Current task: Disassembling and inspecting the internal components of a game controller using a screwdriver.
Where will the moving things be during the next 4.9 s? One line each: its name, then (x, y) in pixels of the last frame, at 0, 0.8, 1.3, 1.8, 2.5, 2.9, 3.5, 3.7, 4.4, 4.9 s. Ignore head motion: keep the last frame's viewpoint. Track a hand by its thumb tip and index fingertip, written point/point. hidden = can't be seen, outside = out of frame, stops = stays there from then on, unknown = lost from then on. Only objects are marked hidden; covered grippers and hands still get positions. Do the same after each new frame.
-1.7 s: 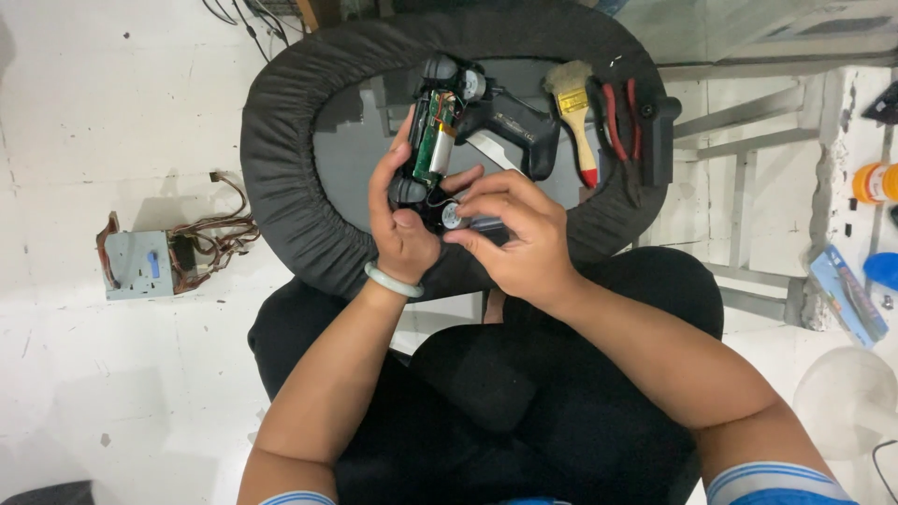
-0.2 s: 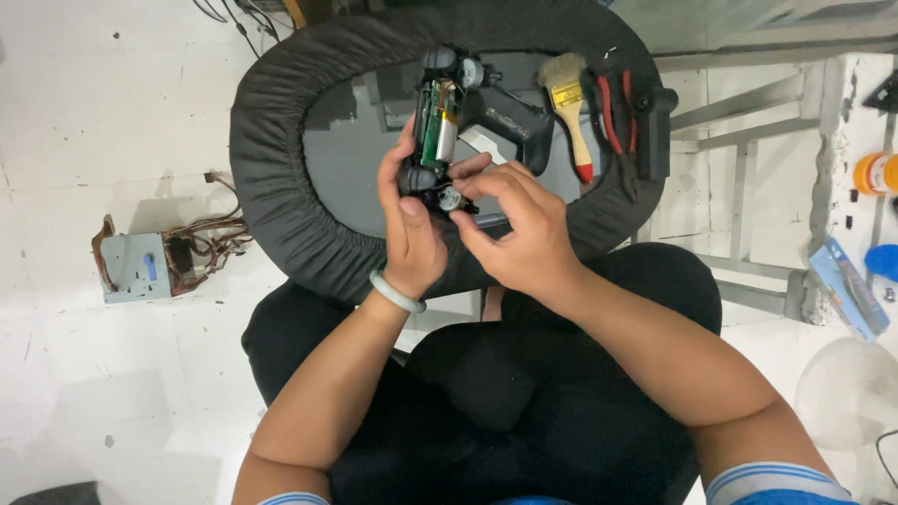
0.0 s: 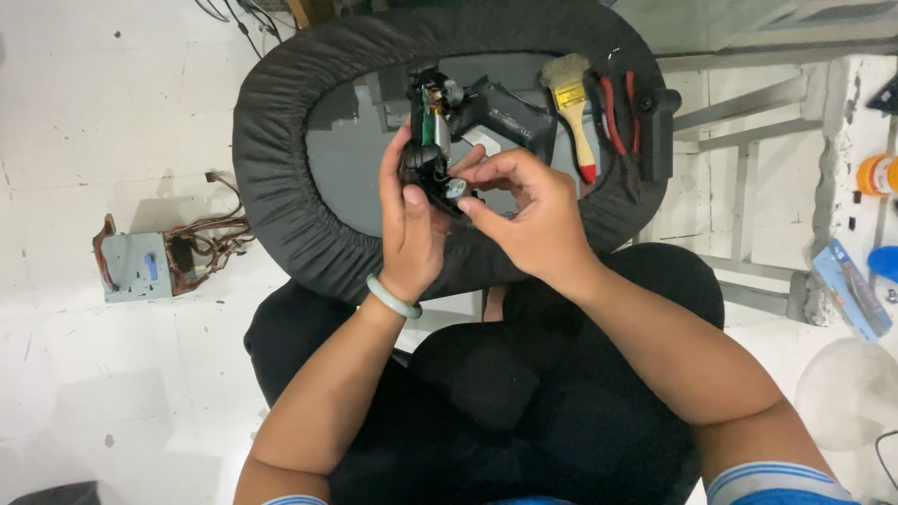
opened black game controller with green circuit board: (432, 137) (447, 135) (461, 132) (467, 139) (459, 137) (450, 111) (456, 126) (457, 130) (483, 122) (482, 121)
left hand: (403, 191)/(400, 132) (402, 186)/(405, 136) (385, 152)/(413, 112) (419, 175)/(403, 97) (411, 185)/(406, 98) (405, 168)/(381, 84) (399, 180)/(378, 91) (400, 184)/(383, 93) (435, 160)/(405, 72) (432, 152)/(405, 74)
right hand: (457, 199)/(474, 176) (444, 202)/(464, 191) (544, 113)/(535, 92) (526, 142)/(532, 110) (524, 163)/(524, 115) (524, 131)/(523, 94) (532, 147)/(525, 88) (519, 151)/(516, 90) (543, 139)/(562, 83) (539, 146)/(551, 89)

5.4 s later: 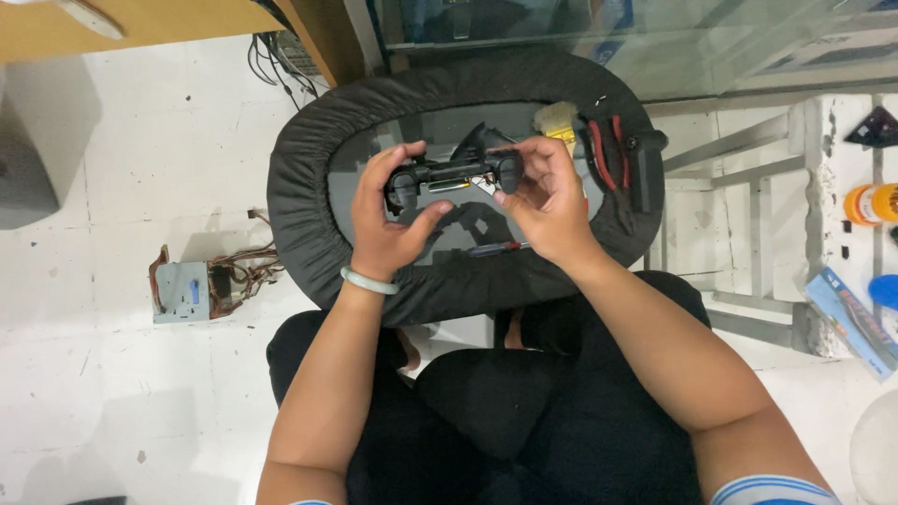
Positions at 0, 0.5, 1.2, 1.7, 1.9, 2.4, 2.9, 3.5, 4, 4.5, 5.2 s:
opened black game controller with green circuit board: (453, 177) (464, 196) (471, 248) (474, 255) (472, 238) (472, 220) (473, 229) (473, 219) (477, 223) (480, 238) (488, 270)
left hand: (449, 202)/(401, 144) (457, 211)/(426, 181) (448, 283)/(427, 253) (437, 278)/(428, 268) (452, 262)/(422, 243) (456, 238)/(427, 209) (458, 251)/(429, 212) (457, 238)/(430, 199) (454, 224)/(435, 201) (450, 233)/(444, 219) (447, 285)/(444, 268)
right hand: (491, 195)/(518, 148) (488, 196)/(504, 167) (495, 270)/(522, 238) (500, 282)/(534, 260) (500, 259)/(532, 234) (500, 233)/(530, 206) (500, 246)/(527, 221) (499, 232)/(528, 203) (504, 237)/(535, 208) (508, 252)/(539, 227) (510, 308)/(548, 275)

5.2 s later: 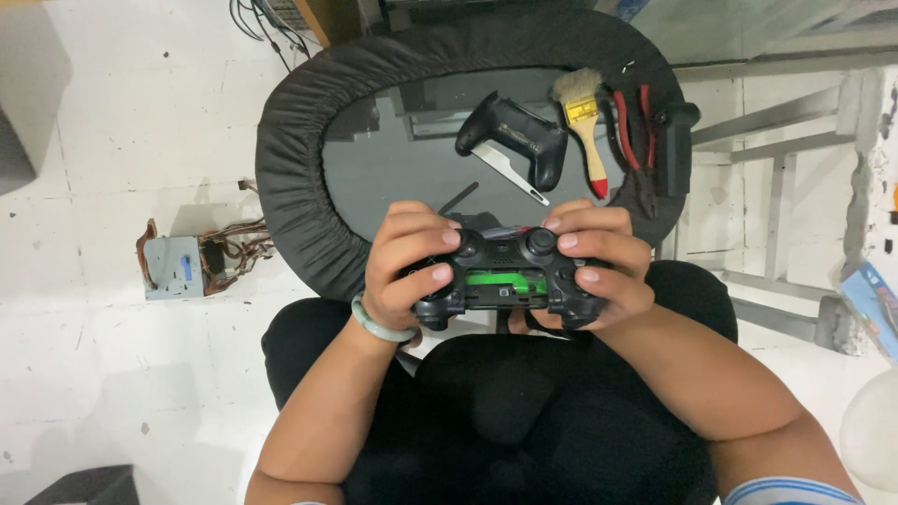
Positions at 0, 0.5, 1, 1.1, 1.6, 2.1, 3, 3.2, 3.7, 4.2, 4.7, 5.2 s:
opened black game controller with green circuit board: (505, 276) (478, 216) (500, 243) (505, 249) (507, 240) (510, 240) (515, 244) (519, 247) (527, 241) (519, 245) (524, 242) (534, 245)
screwdriver with purple and red handle: (508, 230) (562, 166) (601, 119) (608, 111) (550, 299) (542, 298) (550, 296) (534, 312) (537, 302) (553, 286) (552, 285) (521, 314)
left hand: (459, 292)/(456, 275) (424, 212)/(422, 213) (454, 232)/(447, 237) (461, 235)/(455, 240) (473, 259)/(455, 236) (474, 259)/(458, 236) (485, 254)/(473, 237) (479, 251)/(469, 240) (503, 260)/(480, 239) (483, 241)/(470, 234) (495, 247)/(480, 235) (515, 261)/(488, 242)
right hand: (528, 316)/(574, 286) (562, 150)/(556, 134) (547, 207)/(537, 200) (600, 134)/(606, 99) (552, 309)/(580, 334) (565, 322)/(531, 287) (535, 299)/(550, 309) (522, 306)/(532, 322) (524, 316)/(525, 333) (559, 319)/(561, 316) (558, 301)/(546, 315) (502, 315)/(491, 335)

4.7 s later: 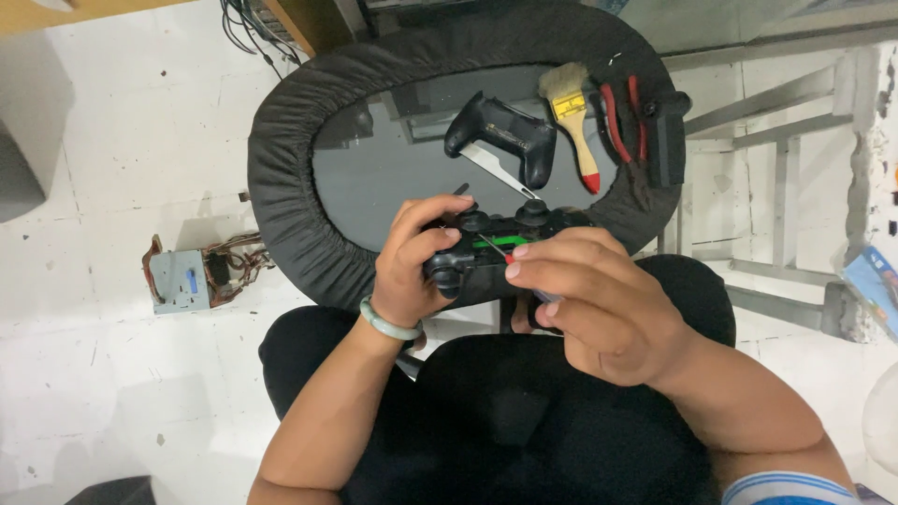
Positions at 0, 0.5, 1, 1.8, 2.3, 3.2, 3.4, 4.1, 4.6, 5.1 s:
opened black game controller with green circuit board: (505, 241) (518, 244) (500, 231) (509, 234) (506, 233) (511, 233) (508, 232) (517, 232) (542, 253) (529, 228)
screwdriver with purple and red handle: (533, 283) (504, 314) (510, 299) (495, 307) (557, 237) (570, 258) (558, 278) (540, 280) (587, 193) (564, 166)
left hand: (477, 247)/(460, 236) (500, 260)/(471, 243) (474, 240)/(449, 237) (489, 245)/(459, 237) (495, 231)/(473, 230) (476, 229)/(454, 233) (474, 225)/(450, 229) (491, 247)/(462, 231) (481, 246)/(496, 221) (475, 226)/(481, 201)
right hand: (540, 299)/(528, 314) (485, 316)/(474, 336) (486, 313)/(486, 328) (475, 320)/(465, 346) (529, 238)/(542, 217) (574, 270)/(579, 259) (548, 294)/(552, 295) (520, 295)/(524, 308) (579, 181)/(588, 177) (566, 146)/(575, 141)

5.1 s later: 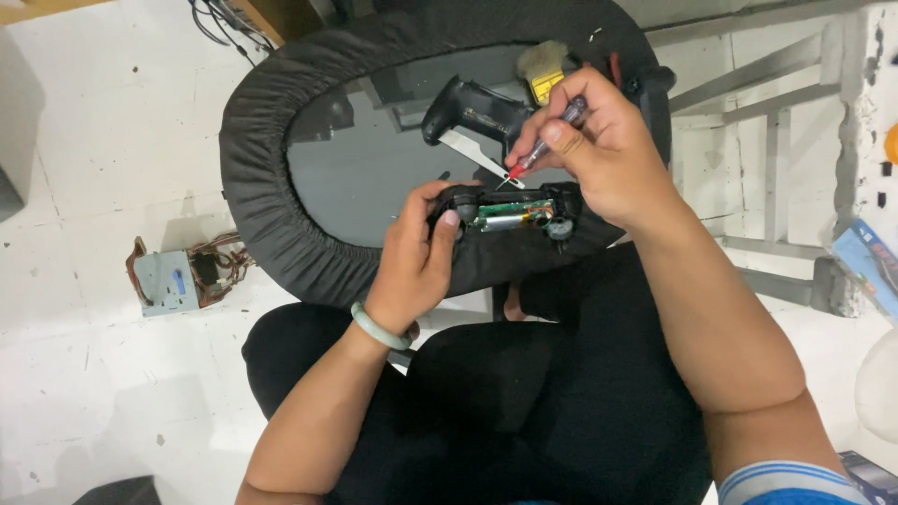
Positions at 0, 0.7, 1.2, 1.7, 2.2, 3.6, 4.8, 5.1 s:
opened black game controller with green circuit board: (508, 213) (500, 239) (498, 242) (526, 255) (526, 257) (520, 260) (529, 278) (521, 271)
screwdriver with purple and red handle: (540, 147) (540, 225) (554, 218) (569, 212) (574, 213) (616, 223) (532, 218) (527, 212)
left hand: (452, 214)/(457, 187) (449, 241)/(465, 217) (448, 248)/(461, 225) (456, 261)/(474, 236) (457, 268)/(467, 239) (454, 267)/(442, 263) (462, 286)/(460, 255) (482, 281)/(468, 240)
right hand: (541, 126)/(551, 121) (527, 236)/(535, 233) (524, 267)/(548, 275) (571, 206)/(581, 199) (578, 214)/(585, 204) (637, 246)/(644, 206) (500, 238)/(491, 240) (491, 229)/(492, 236)

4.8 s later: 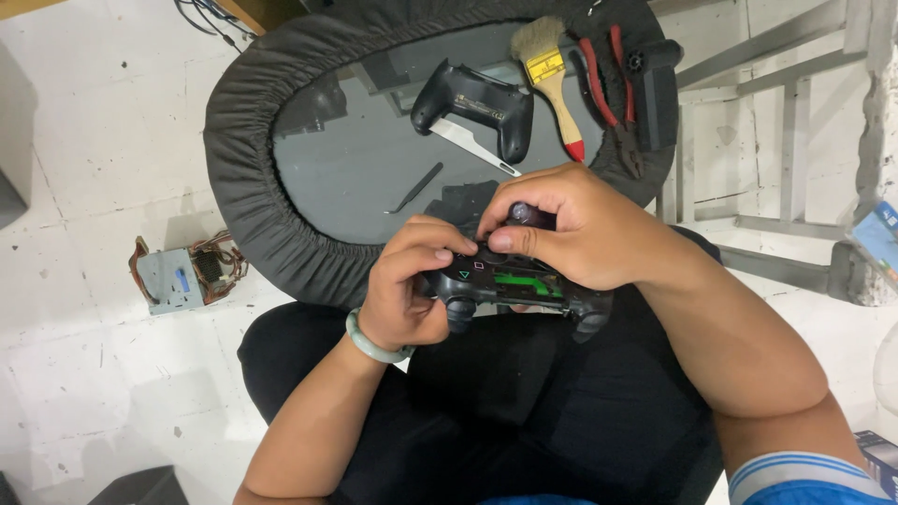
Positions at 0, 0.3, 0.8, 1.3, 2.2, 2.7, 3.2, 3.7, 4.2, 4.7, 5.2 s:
opened black game controller with green circuit board: (519, 281) (511, 273) (458, 200) (455, 210) (453, 213) (450, 219) (442, 219) (457, 221) (509, 263) (497, 264) (493, 267)
screwdriver with purple and red handle: (522, 216) (516, 209) (502, 162) (569, 127) (500, 264) (482, 271) (473, 259) (505, 217) (544, 302) (531, 298) (523, 280)
left hand: (449, 291)/(445, 259) (470, 285)/(453, 243) (459, 224)/(420, 194) (445, 216)/(452, 181) (437, 226)/(420, 176) (434, 240)/(425, 186) (436, 238)/(421, 186) (467, 249)/(440, 185) (414, 255)/(457, 192) (462, 255)/(474, 236) (467, 249)/(486, 240)
right hand: (488, 239)/(479, 240) (479, 229)/(481, 236) (461, 163)/(456, 162) (549, 123)/(527, 123) (517, 317)/(513, 254) (480, 327)/(482, 265) (486, 303)/(479, 257) (524, 242)/(520, 187) (551, 344)/(546, 289) (526, 339)/(521, 277) (511, 310)/(512, 258)

